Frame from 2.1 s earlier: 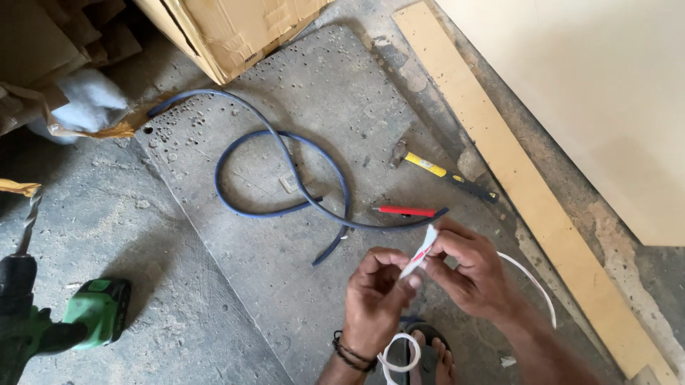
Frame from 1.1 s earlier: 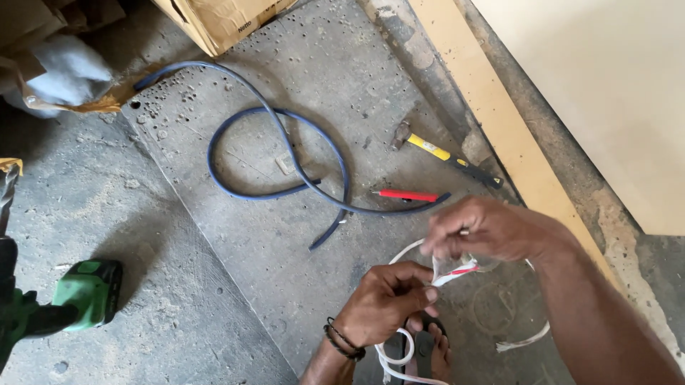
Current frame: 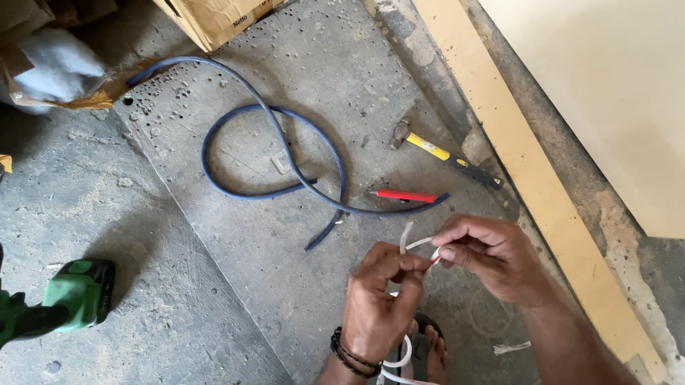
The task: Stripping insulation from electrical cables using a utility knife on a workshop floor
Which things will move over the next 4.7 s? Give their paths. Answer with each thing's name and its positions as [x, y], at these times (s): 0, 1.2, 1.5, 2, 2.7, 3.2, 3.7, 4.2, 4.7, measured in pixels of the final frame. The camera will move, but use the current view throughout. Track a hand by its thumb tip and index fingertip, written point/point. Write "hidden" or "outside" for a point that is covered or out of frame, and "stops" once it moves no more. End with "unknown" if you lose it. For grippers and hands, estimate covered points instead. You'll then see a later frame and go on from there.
white cable with red inner wire: [405, 351] [407, 353] [410, 356] [414, 357] [418, 340] [418, 331] [410, 329] [389, 329] [374, 348]
left hand: [415, 279]/[426, 269] [437, 286]/[431, 285] [436, 280]/[425, 286] [436, 275]/[423, 287] [426, 269]/[413, 265] [430, 295]/[426, 259] [421, 296]/[432, 268] [384, 268]/[383, 264] [341, 260]/[340, 253]
right hand: [444, 256]/[435, 246] [466, 261]/[453, 252] [459, 272]/[457, 254] [458, 265]/[464, 233] [455, 261]/[469, 240] [446, 246]/[462, 235] [437, 241]/[447, 235] [419, 218]/[416, 202] [418, 211]/[415, 196]

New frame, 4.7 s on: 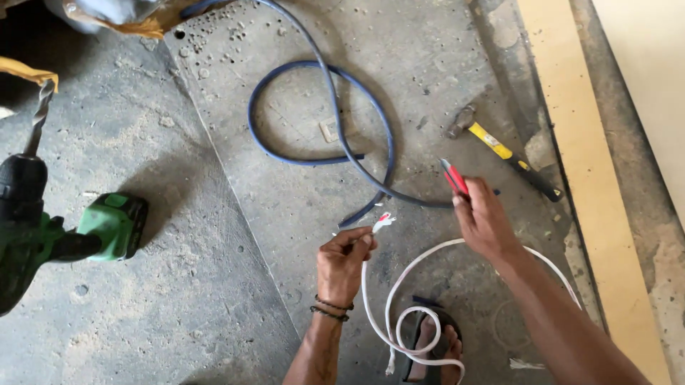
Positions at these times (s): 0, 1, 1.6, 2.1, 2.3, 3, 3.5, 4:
white cable with red inner wire: [387, 332] [393, 346] [391, 360] [383, 349] [381, 346] [393, 346] stops
red utility knife: [457, 181] [383, 241] [378, 264] [368, 272] [370, 273] [408, 220] [448, 219] [454, 224]
left hand: [370, 240]/[370, 233] [356, 243]/[358, 239] [355, 248]/[356, 247] [342, 231]/[347, 233] [324, 225]/[333, 209] [385, 238]/[380, 237] [401, 241]/[399, 227] [408, 250]/[409, 235]
right hand: [456, 203]/[456, 187] [388, 255]/[400, 251] [380, 281]/[386, 285] [359, 282]/[369, 287] [362, 287]/[369, 290] [384, 231]/[389, 214] [420, 233]/[421, 219] [424, 242]/[428, 230]

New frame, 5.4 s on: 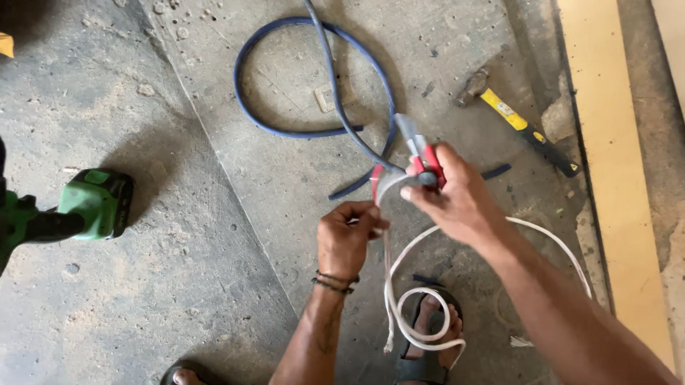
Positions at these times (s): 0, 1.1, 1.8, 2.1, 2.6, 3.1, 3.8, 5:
white cable with red inner wire: [398, 315] [423, 291] [422, 290] [423, 291] [419, 290] [419, 290] [422, 285] [419, 295]
red utility knife: [424, 163] [360, 250] [363, 251] [365, 253] [355, 259] [350, 253] [350, 255] [347, 263]
left hand: [373, 216]/[375, 210] [326, 227]/[337, 217] [322, 226]/[338, 216] [319, 227]/[337, 217] [326, 230]/[328, 226] [330, 226]/[330, 231] [329, 228]/[325, 229] [324, 231]/[323, 231]
right hand: [406, 197]/[421, 180] [365, 272]/[363, 233] [378, 272]/[363, 229] [381, 275]/[367, 233] [355, 271]/[357, 235] [350, 267]/[352, 232] [347, 271]/[350, 237] [348, 280]/[348, 244]

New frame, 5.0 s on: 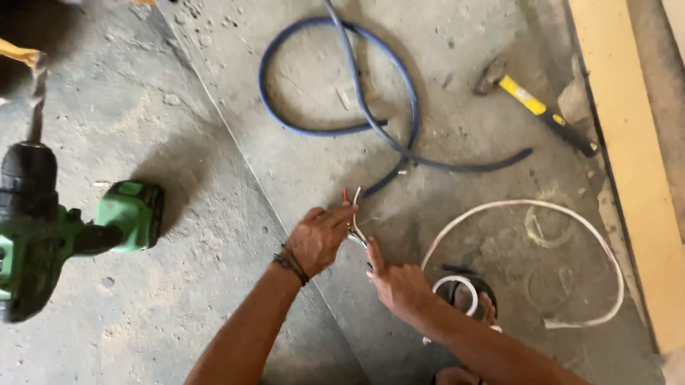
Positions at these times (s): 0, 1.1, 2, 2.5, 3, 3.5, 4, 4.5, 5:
white cable with red inner wire: [447, 279] [445, 279] [445, 281] [427, 314] [427, 314] [437, 321] [454, 312] [465, 292] [497, 309]
red utility knife: [370, 257] [362, 256] [360, 258] [417, 203] [408, 232] [418, 220] [507, 186] [580, 176] [600, 178]
twisted white insulation scrap: hidden hidden hidden [294, 207] [327, 225] stops
curved white insulation scrap: hidden hidden hidden hidden hidden [378, 227] [371, 213] [360, 192] [339, 173]
left hand: [346, 223]/[345, 224] [344, 229]/[344, 229] [345, 215]/[341, 215] [313, 219]/[317, 209] [325, 231]/[327, 234] [374, 229]/[377, 233] [382, 218]/[382, 222] [401, 228]/[393, 208] [506, 242]/[507, 225]
right hand: [372, 273]/[370, 238] [369, 272]/[364, 237] [369, 273]/[361, 238] [418, 224]/[422, 189] [396, 254]/[398, 223] [411, 237]/[409, 221] [467, 208]/[467, 202] [534, 210]/[535, 193] [550, 215]/[550, 200]

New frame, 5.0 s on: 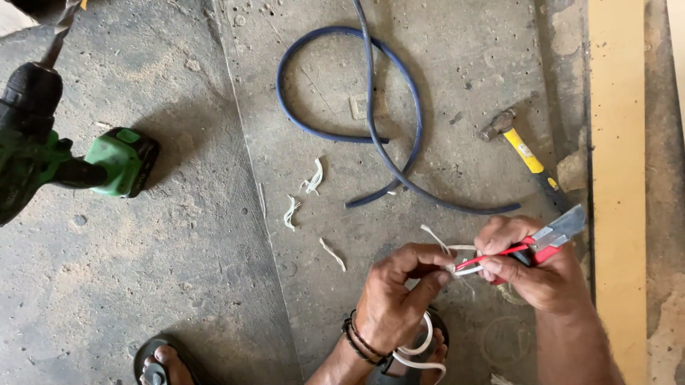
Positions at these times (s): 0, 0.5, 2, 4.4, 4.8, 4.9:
white cable with red inner wire: [417, 340] [412, 348] [408, 330] [334, 260] [320, 249] [327, 230]
red utility knife: [538, 244] [509, 288] [484, 246] [549, 289] [451, 262] [430, 277]
left hand: [445, 280]/[449, 265] [434, 280]/[449, 246] [413, 274]/[409, 230] unknown
right hand: [489, 265]/[491, 251] [520, 304]/[504, 263] [448, 263]/[454, 218] [514, 305]/[515, 292] [446, 252]/[445, 251] [435, 258]/[430, 257]

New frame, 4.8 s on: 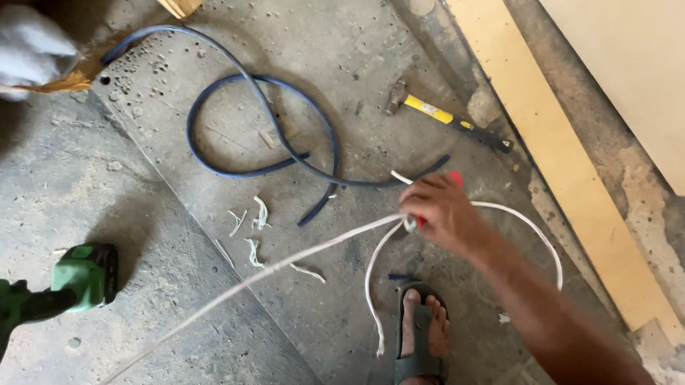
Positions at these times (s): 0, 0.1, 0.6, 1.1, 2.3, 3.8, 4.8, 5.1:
white cable with red inner wire: [289, 261] [289, 242] [278, 233] [265, 224] [260, 216] [267, 213] [243, 213] [241, 216]
red utility knife: [417, 221] [404, 242] [412, 257] [411, 302] [483, 204] [487, 199] [512, 211] [509, 221]
right hand: [410, 215]/[407, 215] [403, 224]/[395, 225] [404, 259]/[395, 248] [390, 287]/[384, 270] [445, 199]/[446, 201] [444, 205]/[444, 201] [474, 214]/[474, 204] [467, 218]/[466, 220]

